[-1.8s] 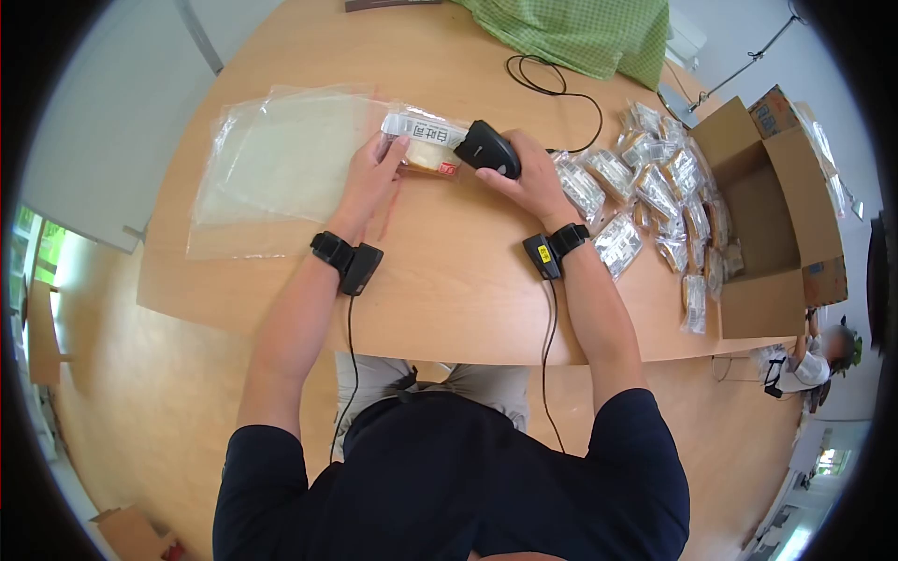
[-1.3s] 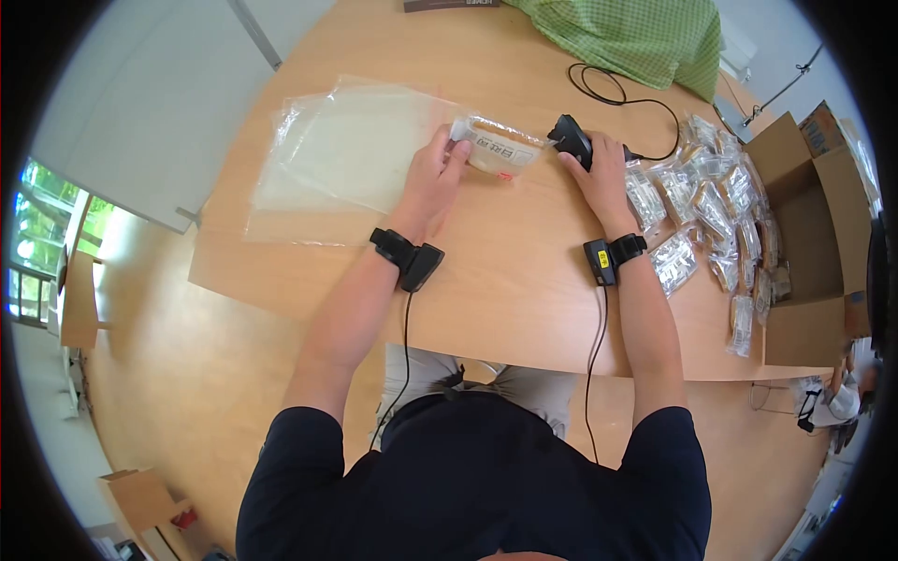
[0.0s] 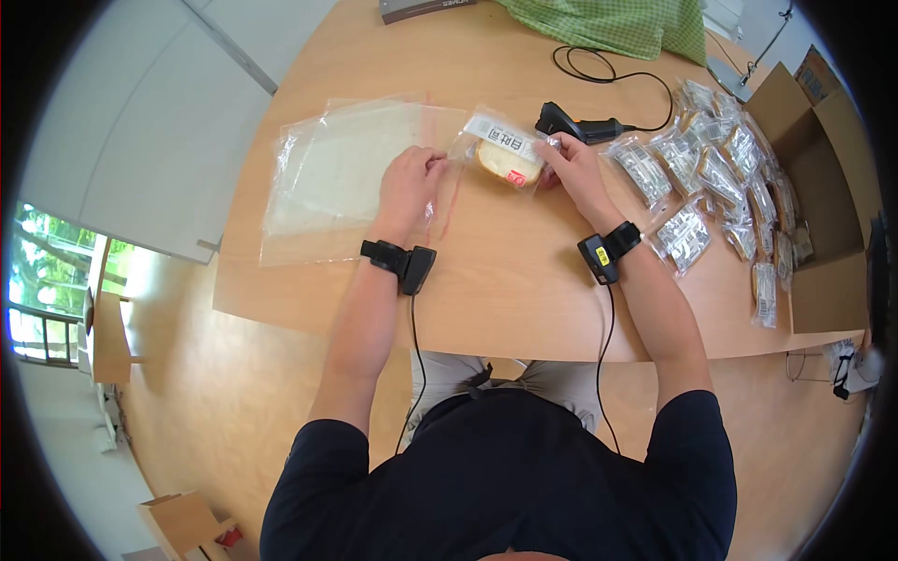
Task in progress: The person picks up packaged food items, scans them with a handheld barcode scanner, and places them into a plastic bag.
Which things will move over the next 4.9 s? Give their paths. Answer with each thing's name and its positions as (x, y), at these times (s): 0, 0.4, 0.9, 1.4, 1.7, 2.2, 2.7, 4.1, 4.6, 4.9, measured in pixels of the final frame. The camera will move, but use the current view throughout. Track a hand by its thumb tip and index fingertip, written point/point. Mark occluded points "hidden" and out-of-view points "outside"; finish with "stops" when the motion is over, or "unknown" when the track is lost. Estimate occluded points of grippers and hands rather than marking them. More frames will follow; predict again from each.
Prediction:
wrapped toast with white label and red mark: (504, 151) (498, 161) (452, 136) (426, 126) (417, 125) stops
wrapped toast with printed barcode label: (641, 171) (641, 171) (641, 171) (641, 171) (641, 171) (620, 156) (534, 165) (524, 163) stops
clear zip bag with red strip: (379, 161) (382, 151) (382, 154) (378, 157) (378, 153) (399, 155) (404, 153) (398, 147) stops
left hand: (443, 162)/(439, 160) (454, 153)/(452, 151) (460, 155)/(458, 150) (460, 157)/(460, 152) (464, 160)/(462, 154) (477, 170)/(475, 164) (486, 178)/(486, 162) (493, 182)/(493, 148) (491, 181)/(490, 147) (481, 169)/(484, 141)
right hand: (537, 143)/(539, 154) (524, 145)/(531, 159) (499, 143)/(490, 149) (493, 109)/(468, 126) (497, 108)/(469, 137) (607, 162)/(622, 150) (542, 175)/(541, 158) (570, 140)/(578, 121) (582, 128)/(590, 103) (579, 133)/(576, 98)

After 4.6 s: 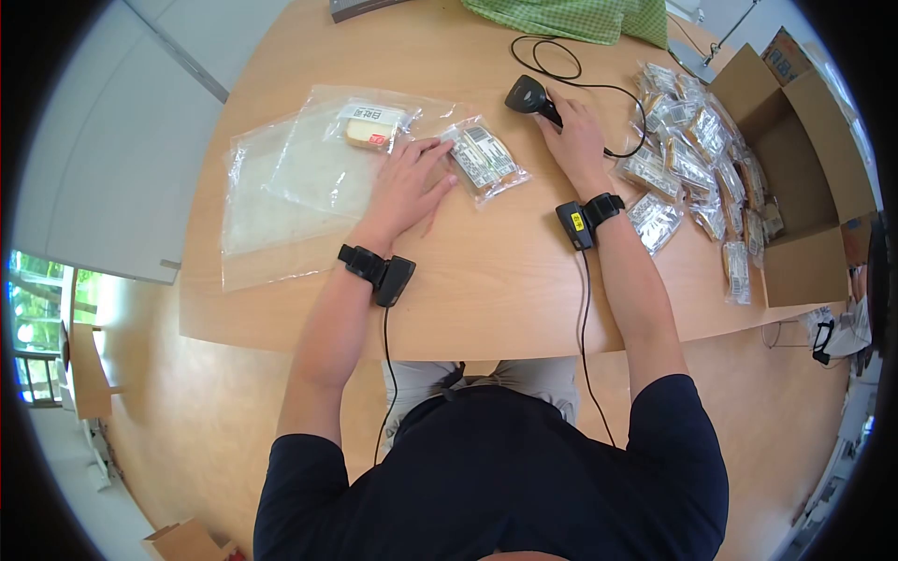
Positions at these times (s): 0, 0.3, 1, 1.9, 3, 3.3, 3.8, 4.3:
black handheld barcode scanner: (536, 101) (522, 108) (508, 109) stops
wrapped toast with printed barcode label: (484, 158) (484, 158) (465, 160) (415, 144) (382, 127) stops
wrapped toast with printed barcode label: (654, 223) (654, 223) (654, 223) (654, 223) (654, 223) (654, 223) (612, 217) (564, 211)
wrapped toast with printed barcode label: (648, 173) (648, 173) (648, 173) (648, 173) (648, 173) (648, 173) (591, 157) (532, 128)
left hand: (451, 179)/(448, 144) (440, 167)/(441, 138) (408, 151)/(402, 150) (415, 148)/(412, 147) stops
right hand: (542, 118)/(550, 92) (539, 123)/(536, 88) (481, 170)/(500, 149) (450, 178)/(451, 160) (557, 108)/(570, 128) (617, 121)/(629, 153) (605, 97)/(603, 134) (537, 72)/(535, 103)

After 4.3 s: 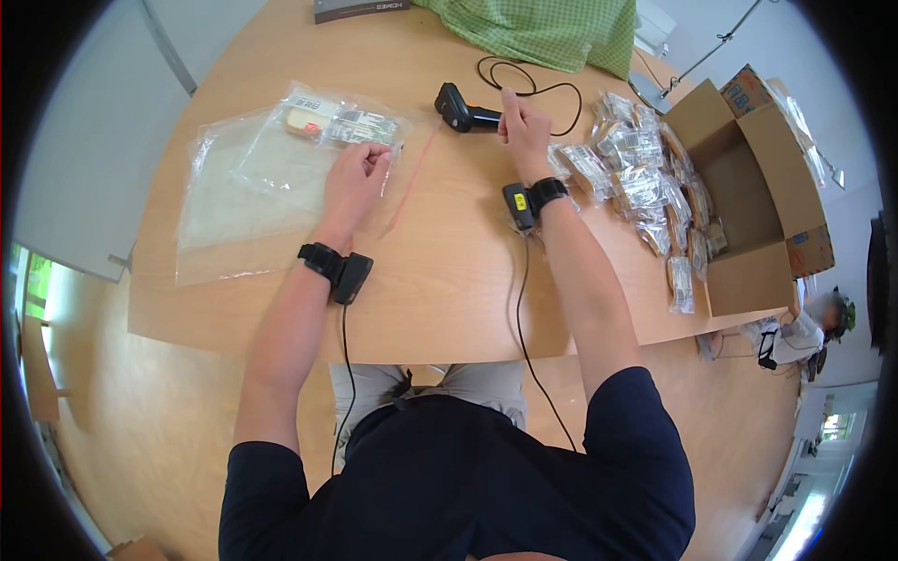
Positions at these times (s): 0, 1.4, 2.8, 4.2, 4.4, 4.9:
black handheld barcode scanner: (464, 114) (464, 114) (461, 93) (476, 81) stops
wrapped toast with printed barcode label: (521, 222) (462, 171) (402, 128) (448, 115) (454, 138) (455, 153)
left hand: (387, 157)/(383, 156) (419, 197)/(435, 168) (382, 153)/(381, 138) (385, 163)/(374, 156) (388, 167)/(375, 165) (392, 169)/(377, 165)
right hand: (507, 92)/(500, 121) (459, 147)/(461, 116) (473, 102)/(471, 121) (477, 106)/(476, 104) (479, 116)/(479, 119) (470, 128)/(469, 133)

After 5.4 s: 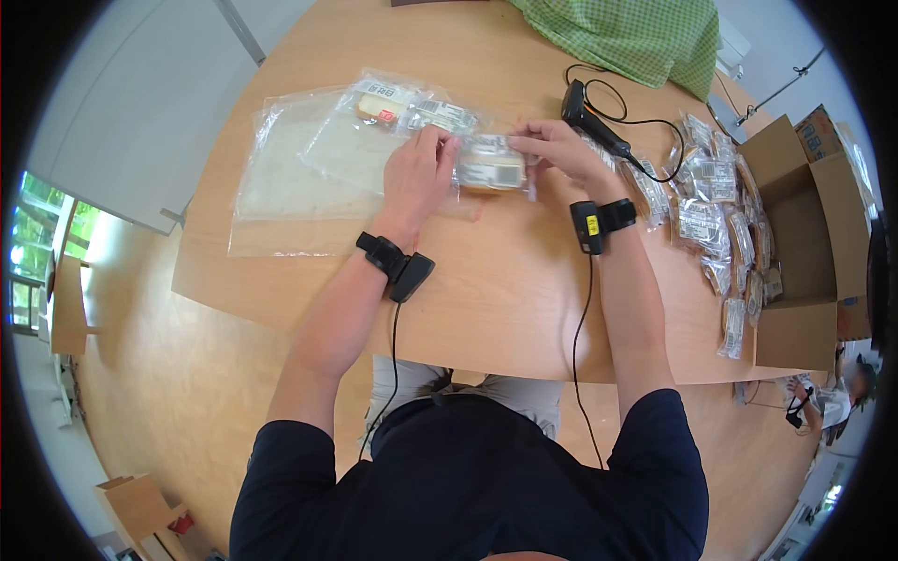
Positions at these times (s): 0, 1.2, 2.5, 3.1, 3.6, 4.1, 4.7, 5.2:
black handheld barcode scanner: (586, 116) (586, 116) (585, 109) (585, 96) (567, 127) (582, 113) stops
wrapped toast with printed barcode label: (491, 164) (372, 158) stops
wrapped toast with printed barcode label: (598, 167) (598, 167) (598, 167) (542, 155) (530, 162) (526, 162) (523, 162) (500, 161)
left hand: (454, 142)/(445, 143) (458, 141)/(450, 143) (481, 178)/(491, 157) (487, 190)/(502, 165) (486, 188)/(496, 168) (481, 181)/(471, 160) (465, 167)/(455, 164) (469, 159)/(460, 157)
right hand: (510, 148)/(506, 153) (460, 178)/(447, 166) (569, 123)/(584, 98) (575, 111)/(583, 97) (564, 125)/(557, 122) (579, 131)/(589, 107) (537, 145)/(553, 138) (506, 152)/(523, 159)

